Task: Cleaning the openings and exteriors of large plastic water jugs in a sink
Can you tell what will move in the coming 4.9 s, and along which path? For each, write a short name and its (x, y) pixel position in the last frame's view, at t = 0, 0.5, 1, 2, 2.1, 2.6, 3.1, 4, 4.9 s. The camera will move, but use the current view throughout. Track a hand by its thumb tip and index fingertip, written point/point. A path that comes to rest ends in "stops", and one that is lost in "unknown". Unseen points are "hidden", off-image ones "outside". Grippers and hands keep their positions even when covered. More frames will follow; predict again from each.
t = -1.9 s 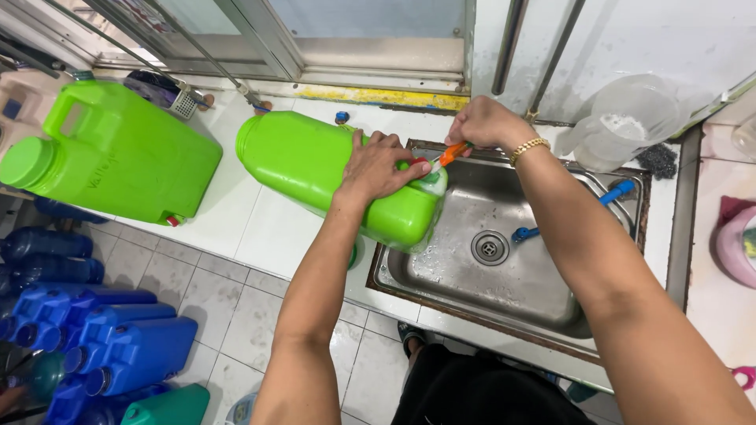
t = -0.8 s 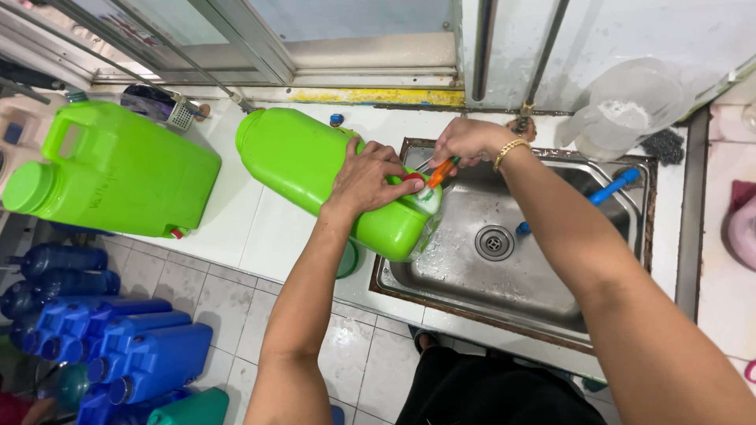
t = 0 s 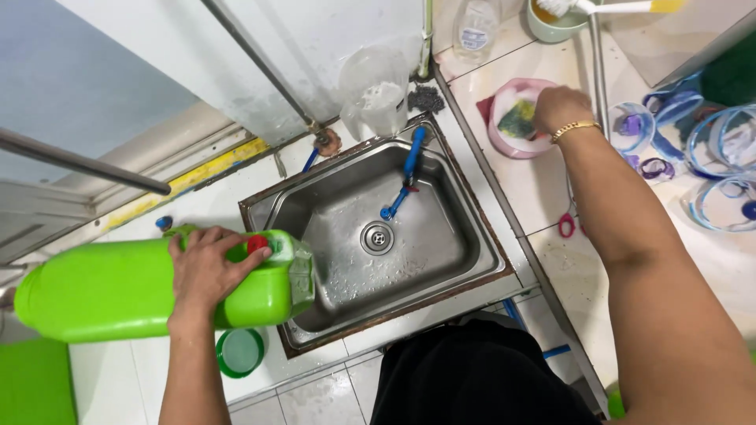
green plastic water jug with red spigot, uncapped: (163, 286) (164, 299) (154, 305) (163, 292) (163, 294) (166, 311) (163, 329) (160, 342) (157, 354)
small orange and green scrub brush: (529, 116) (504, 121) (257, 241) (264, 247) (270, 244) (257, 291) (244, 285) (241, 286) (230, 282)
left hand: (268, 253)/(250, 244) (247, 246)/(236, 242) (220, 236)/(219, 245) (242, 249)/(237, 257) (237, 255)/(235, 262) (210, 275)/(207, 284) (215, 291)/(205, 304) (211, 287)/(204, 301) (215, 273)/(210, 292)
right hand: (536, 131)/(549, 111) (505, 118)/(510, 117) (258, 243)/(252, 238) (251, 249)/(251, 245) (260, 238)/(264, 235) (258, 286)/(250, 283) (250, 285)/(241, 284) (248, 281)/(235, 279) (234, 286)/(226, 275)

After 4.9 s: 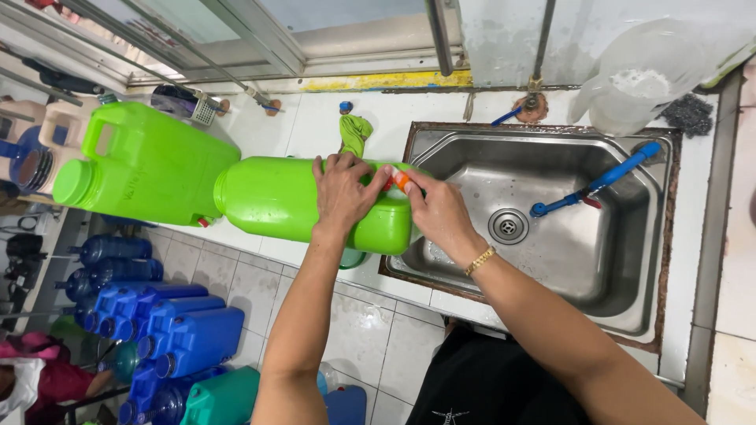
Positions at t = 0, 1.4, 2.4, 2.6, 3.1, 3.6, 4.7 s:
green plastic water jug with red spigot, uncapped: (317, 203) (325, 199) (328, 191) (325, 196) (322, 199) (323, 197) (331, 194)
small orange and green scrub brush: (403, 182) (398, 188) (390, 202) (404, 187) (399, 195) (397, 206) (425, 214)
left hand: (388, 168)/(371, 181) (384, 159)/(365, 180) (379, 180)/(361, 187) (375, 185)/(357, 193) (373, 184)/(355, 192) (389, 177)/(368, 187) (377, 189)/(362, 198)
right hand: (406, 187)/(401, 174) (399, 195)/(393, 185) (396, 209)/(389, 196) (409, 191)/(401, 178) (401, 202)/(392, 194) (399, 223)/(392, 212) (433, 217)/(422, 209)

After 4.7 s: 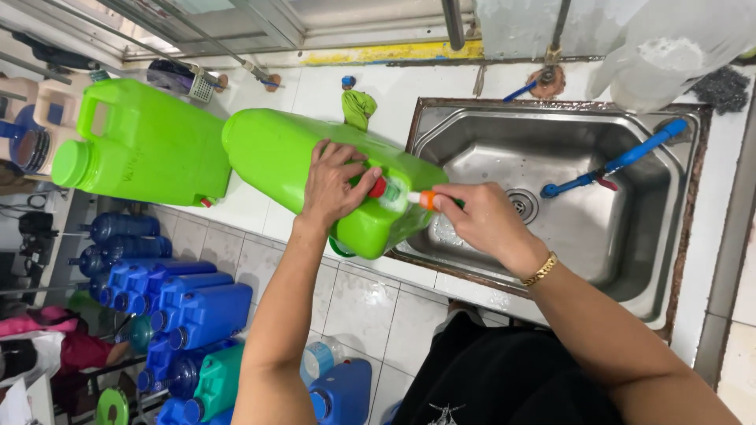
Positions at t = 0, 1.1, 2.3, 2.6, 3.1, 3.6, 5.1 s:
green plastic water jug with red spigot, uncapped: (331, 177) (319, 191) (325, 180) (326, 180) (327, 174) (330, 170) (429, 153)
small orange and green scrub brush: (429, 199) (416, 178) (426, 171) (433, 172) (433, 175) (417, 178) (414, 228)
left hand: (379, 172)/(364, 181) (402, 166)/(376, 172) (417, 160)/(390, 166) (415, 159)/(388, 166) (415, 164)/(389, 165) (401, 185)/(382, 182) (398, 189)/(350, 167)
right hand: (437, 202)/(426, 194) (426, 177)/(420, 173) (428, 185)/(439, 181) (436, 187)/(446, 177) (435, 186)/(437, 170) (413, 194)/(414, 181) (419, 235)/(413, 224)

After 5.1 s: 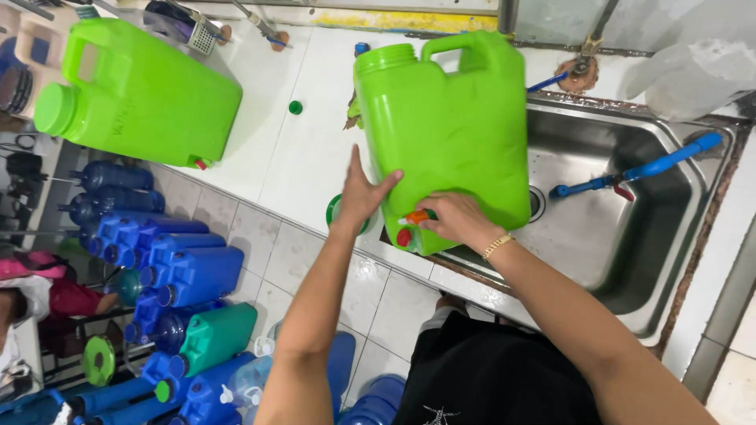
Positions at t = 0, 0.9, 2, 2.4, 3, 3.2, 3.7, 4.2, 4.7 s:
green plastic water jug with red spigot, uncapped: (443, 139) (458, 145) (467, 148) (465, 147) (462, 148) (469, 149) (478, 143) stops
small orange and green scrub brush: (417, 217) (449, 252) (457, 246) (461, 253) (462, 266) (468, 265) (526, 267) (526, 255) (523, 256)
left hand: (405, 175)/(356, 145) (433, 169)/(377, 149) (447, 249)/(451, 243) (447, 252)/(447, 237) (452, 251)/(451, 237) (452, 243)/(455, 233) (495, 230)/(498, 232) (498, 233)/(504, 233) (494, 227)/(502, 226)
right hand: (421, 226)/(416, 214) (445, 265)/(450, 253) (453, 256)/(456, 247) (461, 265)/(462, 255) (462, 278)/(463, 269) (467, 275)/(469, 262) (522, 275)/(528, 265) (520, 260)/(524, 251) (514, 260)/(518, 251)

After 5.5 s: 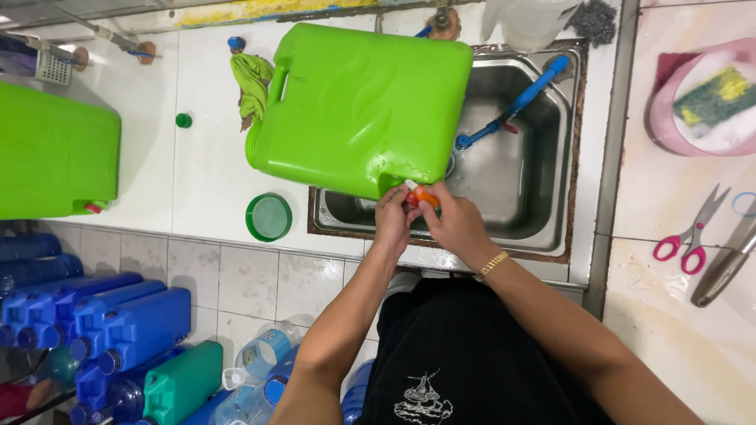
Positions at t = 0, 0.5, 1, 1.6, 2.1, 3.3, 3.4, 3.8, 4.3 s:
small orange and green scrub brush: (426, 198) (433, 208) (463, 194) (509, 174) (435, 205) (439, 208) (431, 195) (426, 194) (419, 207)
left hand: (405, 185)/(411, 185) (398, 181)/(406, 181) (408, 189)/(407, 187) (409, 183)/(415, 182) (408, 184)/(415, 183) (403, 180)/(413, 181) (406, 181)/(414, 183) (404, 187)/(414, 187) (407, 202)/(411, 200)
right hand: (420, 206)/(425, 197) (431, 214)/(431, 204) (740, 129)/outside (513, 191)/(504, 169) (435, 210)/(432, 197) (435, 212)/(431, 199) (432, 200)/(428, 190) (426, 202)/(423, 189) (433, 214)/(421, 208)

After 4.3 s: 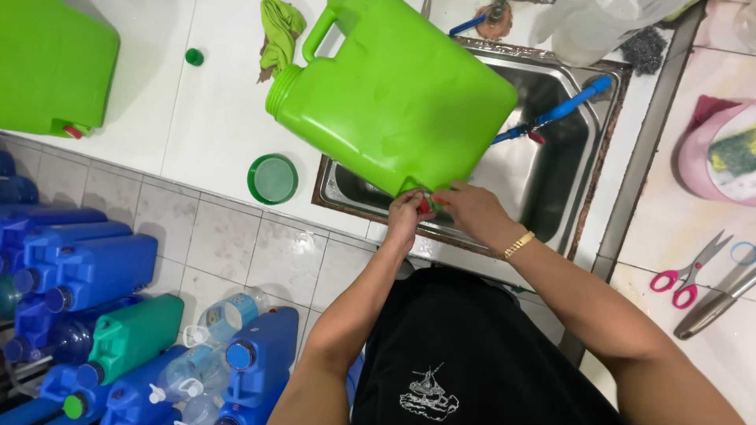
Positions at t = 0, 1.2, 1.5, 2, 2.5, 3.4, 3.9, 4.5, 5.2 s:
green plastic water jug with red spigot, uncapped: (396, 97) (398, 108) (394, 106) (397, 108) (397, 107) (384, 87) (377, 82) (357, 37) (333, 34)
small orange and green scrub brush: (435, 198) (430, 208) (433, 214) (430, 205) (743, 142) hidden hidden outside outside
left hand: (420, 191)/(423, 190) (414, 200)/(419, 196) (413, 199)/(418, 195) (416, 200)/(421, 199) (413, 201)/(421, 200) (417, 211)/(417, 193) (408, 203)/(407, 187) (447, 122)/(440, 110) (423, 85)/(422, 37)
right hand: (447, 208)/(437, 200) (434, 216)/(430, 206) (433, 224)/(433, 211) (425, 212)/(424, 202) (741, 150)/(736, 143) (464, 48)/(458, 36) (460, 63)/(457, 42) (409, 38)/(418, 64) (418, 42)/outside

